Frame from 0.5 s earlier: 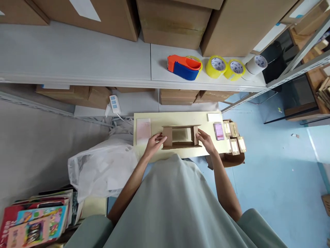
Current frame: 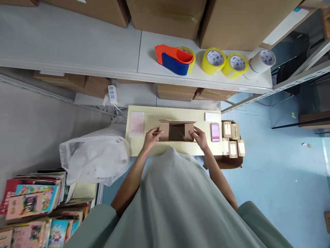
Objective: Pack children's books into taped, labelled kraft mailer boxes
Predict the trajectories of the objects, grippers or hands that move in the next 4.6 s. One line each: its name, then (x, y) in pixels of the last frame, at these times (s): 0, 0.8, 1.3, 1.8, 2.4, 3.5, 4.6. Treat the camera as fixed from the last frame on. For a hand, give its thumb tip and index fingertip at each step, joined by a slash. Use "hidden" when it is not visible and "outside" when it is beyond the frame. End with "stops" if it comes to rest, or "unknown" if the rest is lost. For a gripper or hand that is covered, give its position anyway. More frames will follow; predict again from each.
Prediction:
left hand: (165, 130)/(162, 130) (157, 134)/(154, 130) (164, 140)/(162, 133) (163, 133)/(154, 117) (162, 133)/(163, 129) (163, 131)/(162, 128) (163, 129)/(163, 127)
right hand: (190, 131)/(190, 125) (197, 133)/(196, 129) (185, 140)/(187, 132) (188, 132)/(193, 128) (191, 133)/(191, 129) (190, 131)/(192, 130) (191, 130)/(192, 128)

